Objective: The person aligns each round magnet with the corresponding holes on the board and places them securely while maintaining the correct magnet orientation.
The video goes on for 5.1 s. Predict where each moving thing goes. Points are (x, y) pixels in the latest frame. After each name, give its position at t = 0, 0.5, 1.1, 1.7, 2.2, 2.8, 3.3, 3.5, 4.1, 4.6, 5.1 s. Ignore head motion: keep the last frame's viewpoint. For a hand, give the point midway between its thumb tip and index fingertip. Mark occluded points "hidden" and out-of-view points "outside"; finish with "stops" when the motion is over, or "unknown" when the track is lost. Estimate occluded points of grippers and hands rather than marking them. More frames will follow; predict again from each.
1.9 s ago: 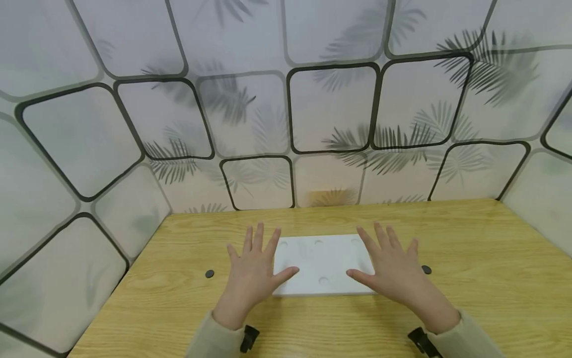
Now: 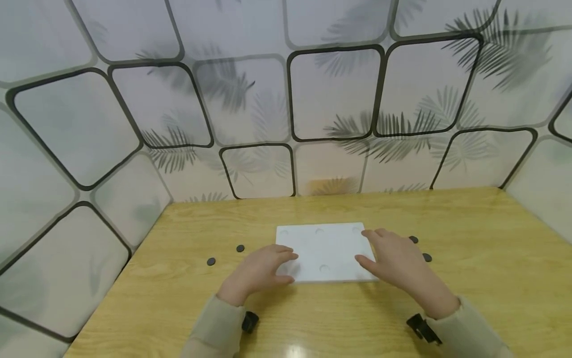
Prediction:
left hand: (295, 268) (292, 274) (293, 277) (297, 280) unknown
right hand: (359, 246) (360, 246) (361, 247) (362, 243) (374, 230) (384, 224) (394, 232) (392, 237) (389, 243) (389, 249) (390, 252)

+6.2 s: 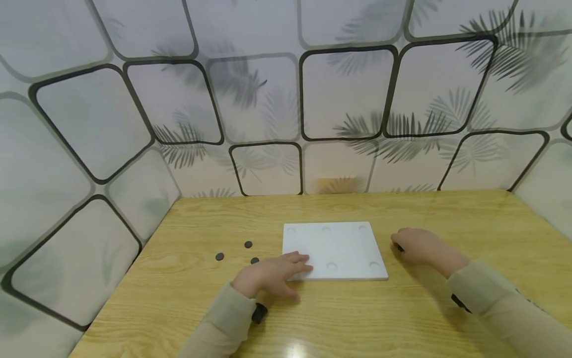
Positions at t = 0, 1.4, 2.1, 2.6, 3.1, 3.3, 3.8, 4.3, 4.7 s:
round black magnet: (399, 248) (394, 244) (379, 246) (377, 256) (377, 263) stops
right hand: (399, 250) (394, 245) (379, 248) (378, 257) (378, 264) (379, 265) (377, 266) stops

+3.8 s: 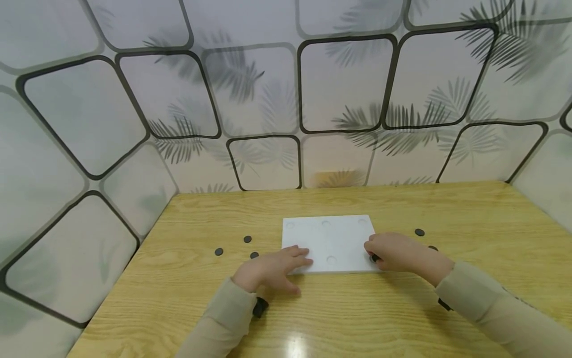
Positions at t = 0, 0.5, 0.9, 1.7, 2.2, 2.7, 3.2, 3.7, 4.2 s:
right hand: (376, 259) (374, 259) (374, 260) (373, 261) (374, 262) (374, 262) (375, 260) (385, 255) (393, 249)

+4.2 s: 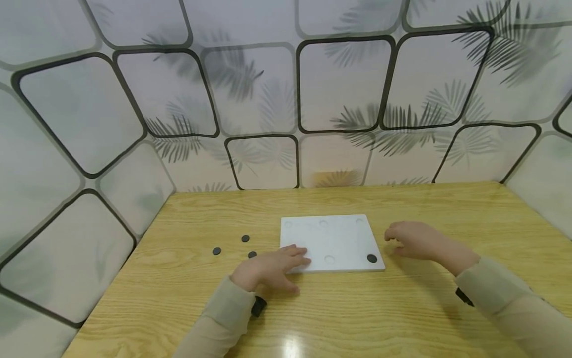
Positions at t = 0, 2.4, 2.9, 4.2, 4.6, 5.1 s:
round black magnet: hidden (428, 246) (428, 246) (427, 248) (422, 245) (405, 238)
right hand: (390, 248) (420, 251) (422, 250) (425, 249) (418, 246) (402, 239)

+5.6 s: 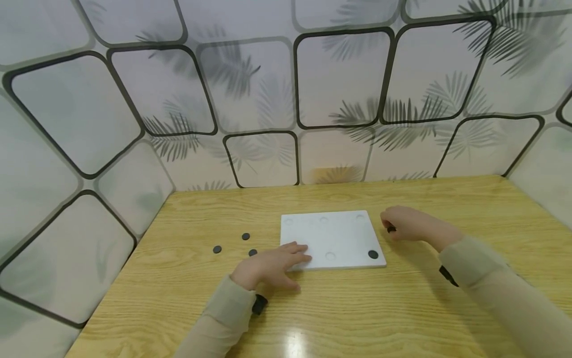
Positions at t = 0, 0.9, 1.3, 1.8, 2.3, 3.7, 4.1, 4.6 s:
round black magnet: (391, 229) (372, 220) (364, 218) (361, 217) stops
right hand: (391, 230) (371, 221) (363, 220) (359, 220) stops

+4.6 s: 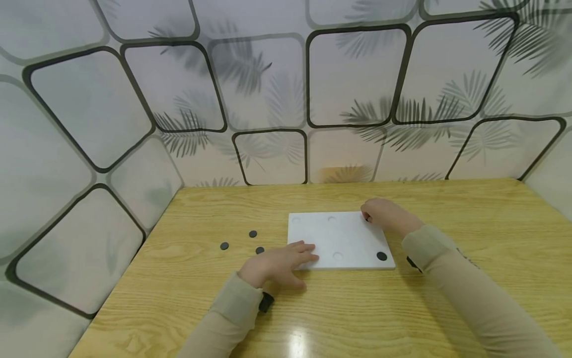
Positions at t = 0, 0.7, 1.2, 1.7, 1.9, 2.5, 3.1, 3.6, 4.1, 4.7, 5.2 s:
right hand: (368, 219) (371, 220) (381, 221) (390, 222) (395, 223) (409, 226) (418, 228) (420, 229) stops

